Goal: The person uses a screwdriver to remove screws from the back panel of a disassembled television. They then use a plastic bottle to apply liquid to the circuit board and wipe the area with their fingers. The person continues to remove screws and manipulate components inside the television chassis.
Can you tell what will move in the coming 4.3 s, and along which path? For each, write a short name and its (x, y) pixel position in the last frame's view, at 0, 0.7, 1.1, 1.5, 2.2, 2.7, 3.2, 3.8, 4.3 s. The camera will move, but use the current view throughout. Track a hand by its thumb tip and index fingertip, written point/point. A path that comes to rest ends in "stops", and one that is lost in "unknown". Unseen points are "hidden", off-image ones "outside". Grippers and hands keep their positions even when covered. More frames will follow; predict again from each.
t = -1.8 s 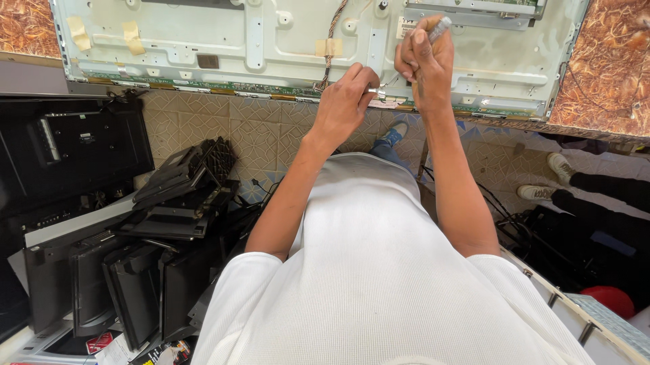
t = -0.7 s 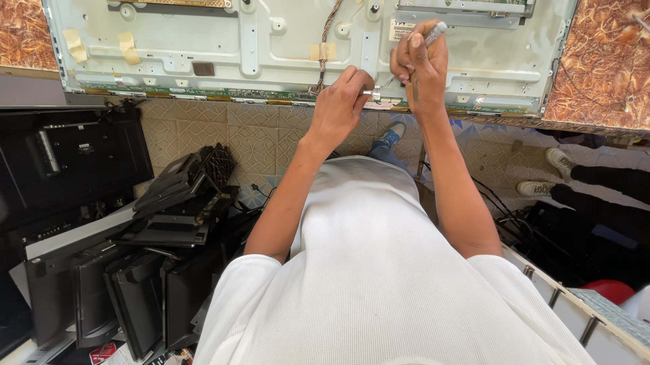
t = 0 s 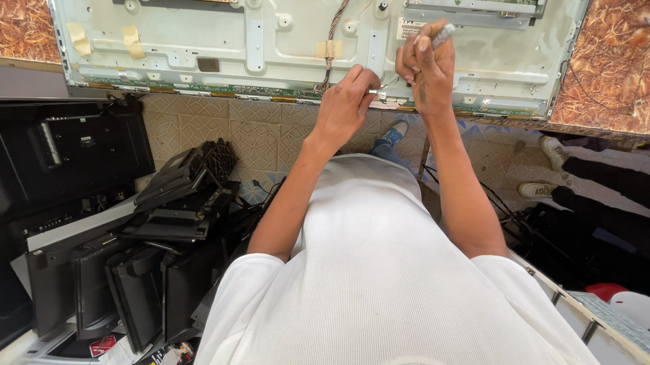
left hand: (372, 93)/(373, 90) (371, 93)/(373, 89) (371, 93)/(372, 89) (372, 94)/(373, 90) (373, 94)/(374, 91) (372, 94)/(374, 92) (370, 95)/(372, 92) (372, 96)/(373, 93) (361, 104)/(376, 96)
right hand: (421, 38)/(420, 45) (415, 46)/(413, 50) (415, 39)/(412, 44) (415, 42)/(412, 47) (428, 37)/(424, 50) (421, 38)/(421, 47) (419, 44)/(418, 52) (425, 38)/(424, 49) (440, 33)/(429, 44)

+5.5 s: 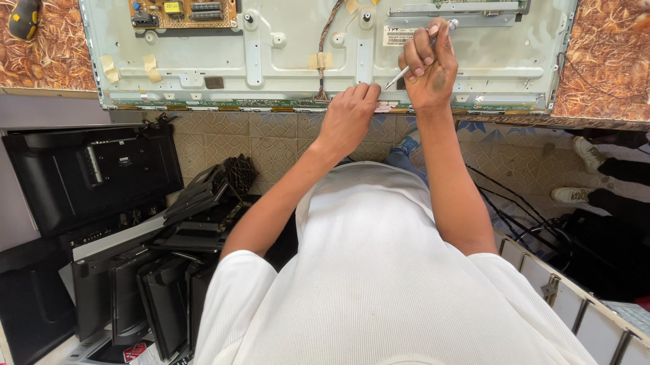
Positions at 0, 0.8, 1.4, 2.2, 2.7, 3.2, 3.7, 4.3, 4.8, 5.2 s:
left hand: (375, 104)/(372, 100) (375, 101)/(376, 96) (373, 107)/(368, 107) (355, 110)/(371, 99) (371, 95)/(375, 98) (375, 102)/(375, 100) (372, 121)/(358, 130) (365, 101)/(372, 93) (377, 99)/(372, 98) (377, 101)/(371, 100)

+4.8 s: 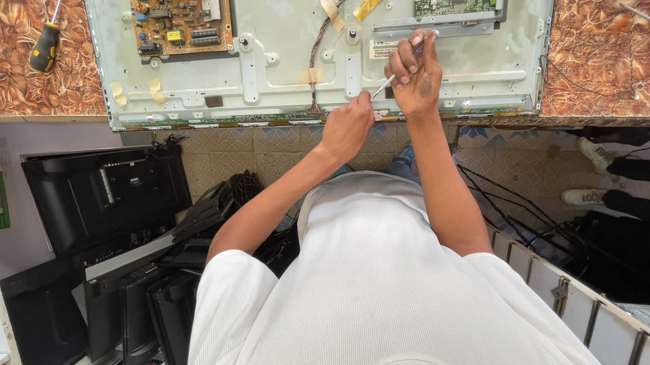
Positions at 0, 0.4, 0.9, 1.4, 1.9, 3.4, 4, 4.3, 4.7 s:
left hand: (368, 109)/(363, 108) (368, 110)/(362, 110) (369, 116)/(357, 111) (358, 111)/(365, 111) (367, 118)/(370, 103) (354, 114)/(363, 116) (357, 114)/(361, 112) (341, 89)/(337, 89) (331, 86)/(337, 81)

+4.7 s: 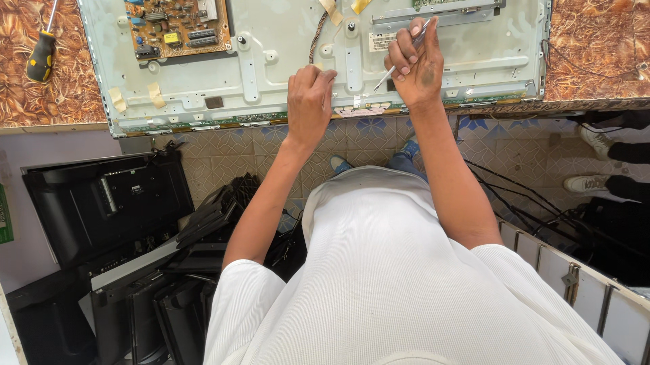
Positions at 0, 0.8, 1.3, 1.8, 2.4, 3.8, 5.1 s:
clear-handled screwdriver: (404, 54) (396, 97) (399, 87) (398, 82) (399, 80) (417, 61) (315, 128)
left hand: (330, 80)/(335, 74) (339, 101)/(346, 90) (338, 101)/(344, 88) (340, 102)/(345, 87) (339, 99)/(349, 98) (357, 103)/(353, 99) (321, 130)/(331, 138)
right hand: (435, 21)/(414, 36) (397, 87)/(386, 101) (412, 74)/(399, 89) (407, 68)/(398, 83) (416, 62)/(404, 79) (456, 38)/(430, 44) (360, 97)/(365, 100)

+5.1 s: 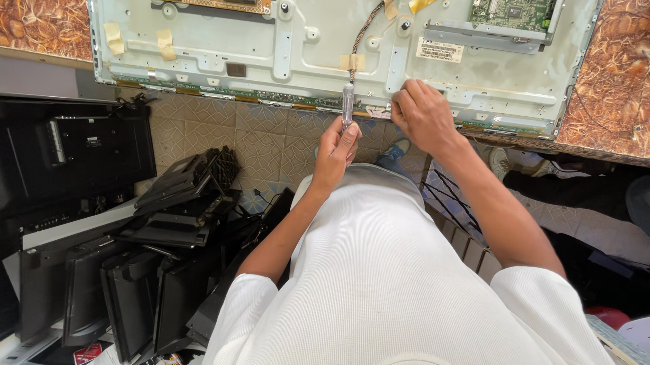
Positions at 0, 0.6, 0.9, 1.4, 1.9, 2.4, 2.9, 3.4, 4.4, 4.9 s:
clear-handled screwdriver: (346, 122) (344, 129) (354, 130) (344, 133) (351, 133) (355, 134) (356, 134) (355, 134) (365, 141) (364, 141)
small silver metal clip: hidden hidden hidden hidden hidden hidden (406, 107) (414, 92) (432, 61) (417, 72)
left hand: (353, 126)/(360, 136) (352, 131)/(358, 141) (362, 132)/(367, 141) (350, 135)/(356, 144) (360, 137)/(361, 146) (364, 136)/(363, 147) (365, 136)/(362, 147) (365, 137)/(362, 148) (375, 142)/(373, 151) (372, 143)/(371, 153)
right hand: (394, 99)/(399, 103) (395, 100)/(399, 99) (396, 103)/(400, 100) (395, 103)/(394, 96) (396, 109)/(401, 106) (396, 107)/(403, 106) (398, 105)/(401, 109) (406, 113)/(407, 115) (428, 64)/(438, 73) (405, 79)/(420, 76)

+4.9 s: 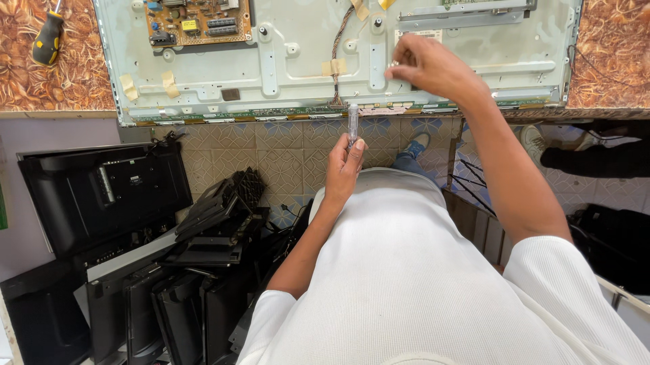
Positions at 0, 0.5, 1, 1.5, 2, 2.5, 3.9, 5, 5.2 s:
clear-handled screwdriver: (352, 141) (353, 143) (352, 146) (353, 147) (385, 140) (468, 96) (469, 82) (467, 90) (468, 100)
small silver metal clip: (393, 66) (387, 61) (377, 53) (383, 54) (389, 56) stops
left hand: (360, 141)/(363, 151) (360, 142)/(364, 151) (360, 146)/(364, 154) (361, 147)/(364, 155) (385, 146)/(387, 156) (403, 123)/(402, 101) (404, 114)/(405, 103) (384, 117)/(400, 104) (387, 110)/(400, 104)
right hand: (384, 75)/(398, 69) (385, 68)/(381, 63) (379, 57)/(379, 55) (381, 53)/(400, 54) (385, 136)/(381, 120) (486, 84)/(494, 86) (481, 59)/(489, 60) (469, 80)/(481, 77) (454, 99)/(456, 96)

